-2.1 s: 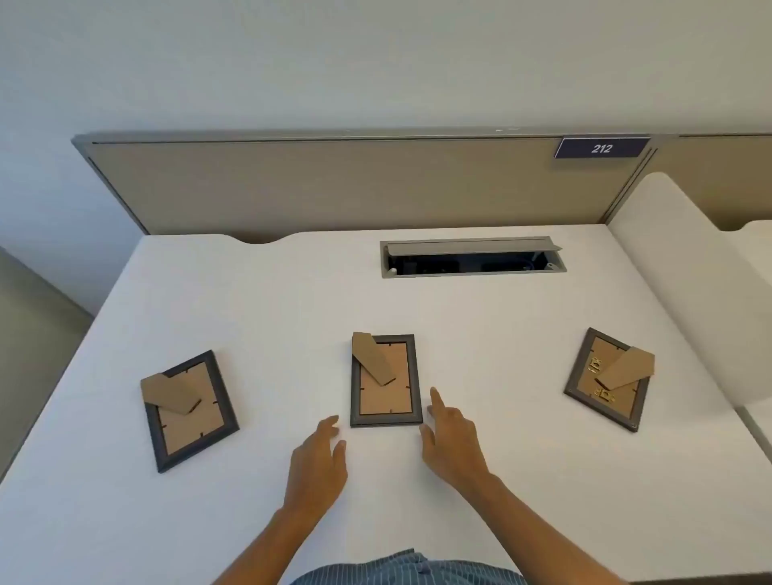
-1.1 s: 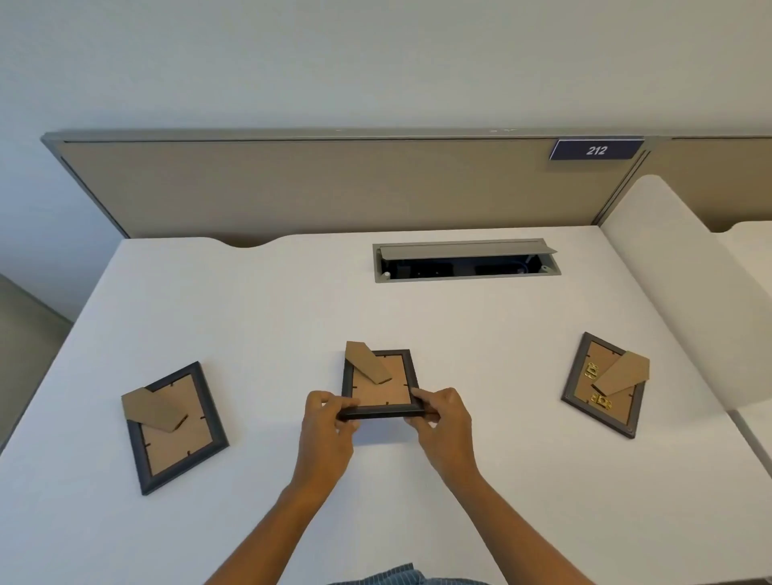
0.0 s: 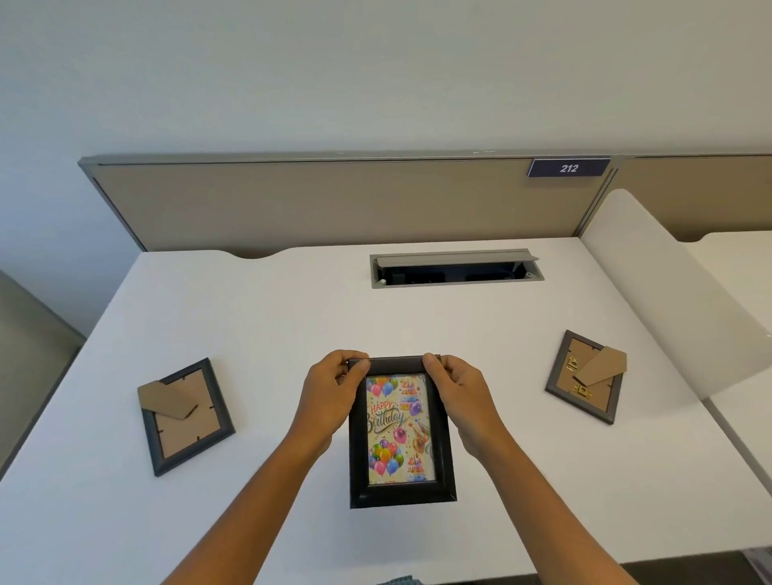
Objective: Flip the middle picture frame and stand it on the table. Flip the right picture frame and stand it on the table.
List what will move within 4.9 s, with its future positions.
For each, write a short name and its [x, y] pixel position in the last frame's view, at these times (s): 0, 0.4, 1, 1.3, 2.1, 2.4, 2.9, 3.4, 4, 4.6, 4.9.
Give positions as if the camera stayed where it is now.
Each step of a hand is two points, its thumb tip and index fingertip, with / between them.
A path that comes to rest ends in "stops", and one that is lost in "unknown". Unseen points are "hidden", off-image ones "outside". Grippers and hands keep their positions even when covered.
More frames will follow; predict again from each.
black picture frame with birthday print: [401, 429] [421, 417] [433, 409] [440, 408] [446, 377] stops
left hand: [362, 361]/[363, 356] [392, 394]/[390, 382] [398, 410]/[406, 394] [400, 405]/[409, 390] [421, 366]/[420, 336] [417, 360]/[426, 339] [409, 373]/[409, 354] [410, 372]/[409, 355] [415, 398]/[415, 382] [525, 437]/[527, 419] [559, 417]/[544, 392]
right hand: [430, 355]/[423, 372] [452, 376]/[445, 381] [436, 435]/[446, 400] [435, 434]/[445, 387] [466, 371]/[451, 364] [477, 357]/[455, 362] [483, 362]/[455, 364] [486, 364]/[458, 365] [480, 391]/[475, 389] [566, 427]/[571, 416] [608, 425]/[624, 416]

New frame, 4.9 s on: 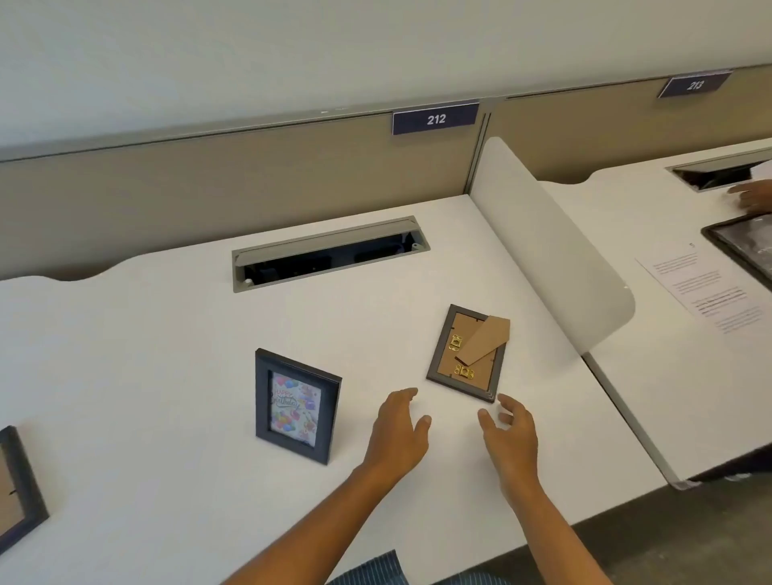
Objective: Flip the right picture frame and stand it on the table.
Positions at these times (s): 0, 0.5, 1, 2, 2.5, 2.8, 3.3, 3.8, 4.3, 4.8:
black picture frame with flower pot print: [468, 352] [469, 351] [478, 350] [450, 430] [442, 430] [447, 416] [453, 415] [452, 399] [449, 383] [450, 383]
left hand: [430, 415]/[416, 387] [450, 384]/[430, 359] [445, 373]/[438, 346] [424, 353]/[419, 366] [415, 355]/[417, 362] [416, 353]/[417, 352] [431, 358]/[435, 354] [433, 359]/[440, 353] [430, 339]/[435, 333] [438, 349]/[422, 328]
right hand: [484, 409]/[502, 394] [478, 392]/[501, 377] [489, 387]/[506, 368] [485, 365]/[483, 377] [485, 369]/[472, 387] [499, 371]/[462, 400] [535, 355]/[477, 379] [499, 350]/[472, 373] [489, 335]/[466, 360] [499, 334]/[479, 363]

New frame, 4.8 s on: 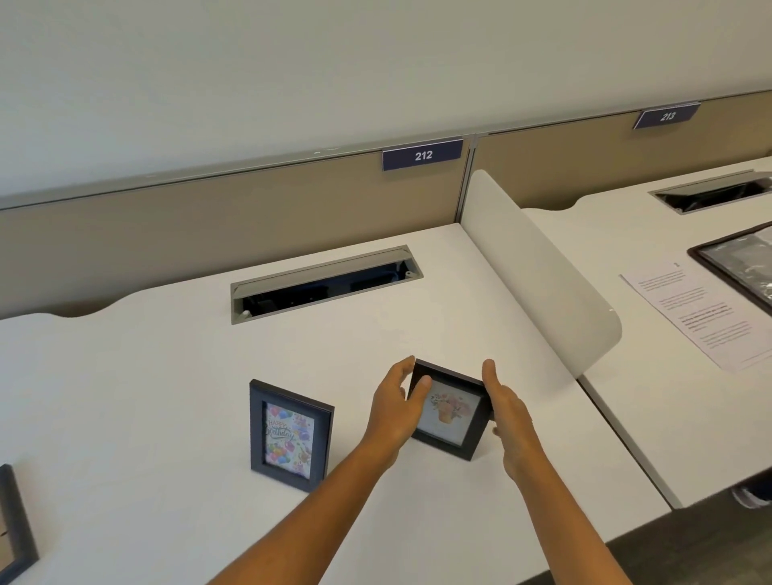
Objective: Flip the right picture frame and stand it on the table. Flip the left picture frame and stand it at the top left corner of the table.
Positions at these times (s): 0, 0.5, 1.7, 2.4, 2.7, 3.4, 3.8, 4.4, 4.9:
brown picture frame with donut print: [11, 526] [11, 526] [11, 526] [11, 526] [3, 539] outside outside outside outside
left hand: [428, 376]/[413, 355] [430, 386]/[391, 329] outside outside outside outside outside outside outside
right hand: [486, 360]/[471, 388] [446, 371]/[476, 334] [10, 516]/[30, 461] outside/[25, 531] [17, 556]/[9, 535] outside outside outside outside

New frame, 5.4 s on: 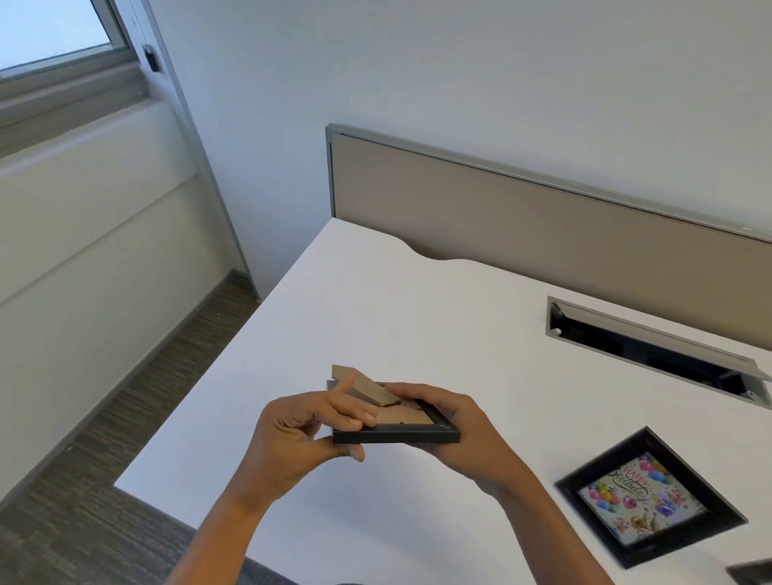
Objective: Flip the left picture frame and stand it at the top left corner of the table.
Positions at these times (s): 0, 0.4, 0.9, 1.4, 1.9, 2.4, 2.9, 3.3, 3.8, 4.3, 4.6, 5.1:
brown picture frame with donut print: [394, 415] [394, 416] [404, 434] [463, 452] [520, 482] [532, 497] [530, 497] [528, 496] [521, 478] [458, 378] [409, 310] [353, 240]
left hand: [368, 443]/[359, 420] [361, 439]/[358, 419] [371, 440]/[369, 419] [441, 431]/[441, 412] [513, 439]/[514, 423] [525, 447]/[526, 432] [506, 455]/[497, 436] [487, 453]/[492, 445] [482, 444]/[489, 440] [420, 362]/[426, 359] [376, 298]/[382, 297] [327, 235]/[329, 236]
right hand: [401, 430]/[394, 386] [397, 446]/[394, 382] [414, 464]/[410, 407] [478, 463]/[464, 437] [592, 469]/[553, 459] [590, 479]/[567, 478] [598, 499]/[556, 483] [594, 506]/[546, 489] [586, 478]/[539, 463] [512, 353]/[467, 359] [450, 279]/[415, 293] [381, 207]/[360, 225]

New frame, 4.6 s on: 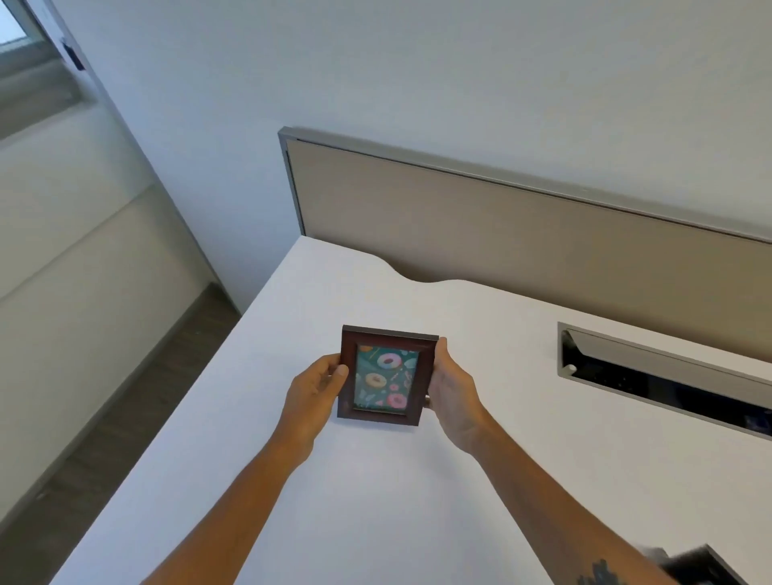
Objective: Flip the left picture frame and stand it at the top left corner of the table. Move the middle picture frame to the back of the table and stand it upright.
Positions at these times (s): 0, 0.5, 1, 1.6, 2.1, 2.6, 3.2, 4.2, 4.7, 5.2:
black picture frame with birthday print: [700, 569] [700, 569] [700, 569] [700, 569] [700, 569] [700, 569] [700, 569] outside outside outside
brown picture frame with donut print: [386, 376] [319, 274] [307, 257] stops
left hand: [342, 364]/[351, 361] [285, 270]/[289, 269] [275, 258]/[280, 254] [291, 372]/[268, 344] [373, 498]/[342, 433] outside/[475, 557] outside outside/[676, 555] outside outside
right hand: [436, 337]/[393, 350] [350, 233]/[327, 253] [331, 226]/[314, 243] [380, 341]/[387, 316] [431, 502]/[453, 444] outside/[589, 584] outside outside outside outside

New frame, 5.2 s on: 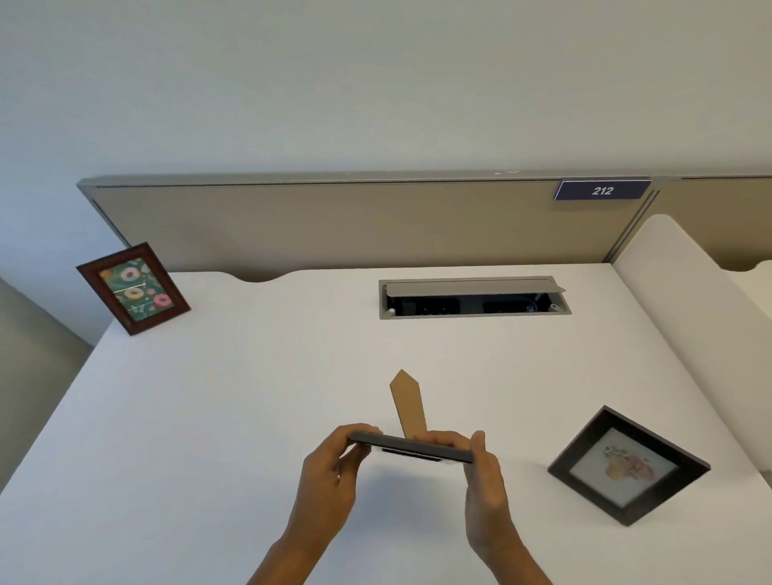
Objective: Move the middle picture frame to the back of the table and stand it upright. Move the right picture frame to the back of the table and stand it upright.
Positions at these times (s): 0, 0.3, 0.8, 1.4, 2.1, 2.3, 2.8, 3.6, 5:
black picture frame with birthday print: [411, 449] [387, 426] [357, 348] [351, 283] stops
left hand: [361, 449]/[377, 432] [336, 430]/[349, 410] [317, 345]/[321, 332] [321, 277]/[319, 270] [324, 276]/[320, 268] [324, 276]/[319, 268] [324, 299]/[307, 286] [350, 443]/[328, 409] [597, 435]/[572, 397]
right hand: [477, 432]/[419, 440] [444, 393]/[393, 417] [401, 310]/[374, 319] [380, 247]/[361, 265] [378, 246]/[362, 264] [378, 248]/[360, 266] [390, 265]/[384, 275] [428, 431]/[441, 391] [719, 474]/[697, 450]

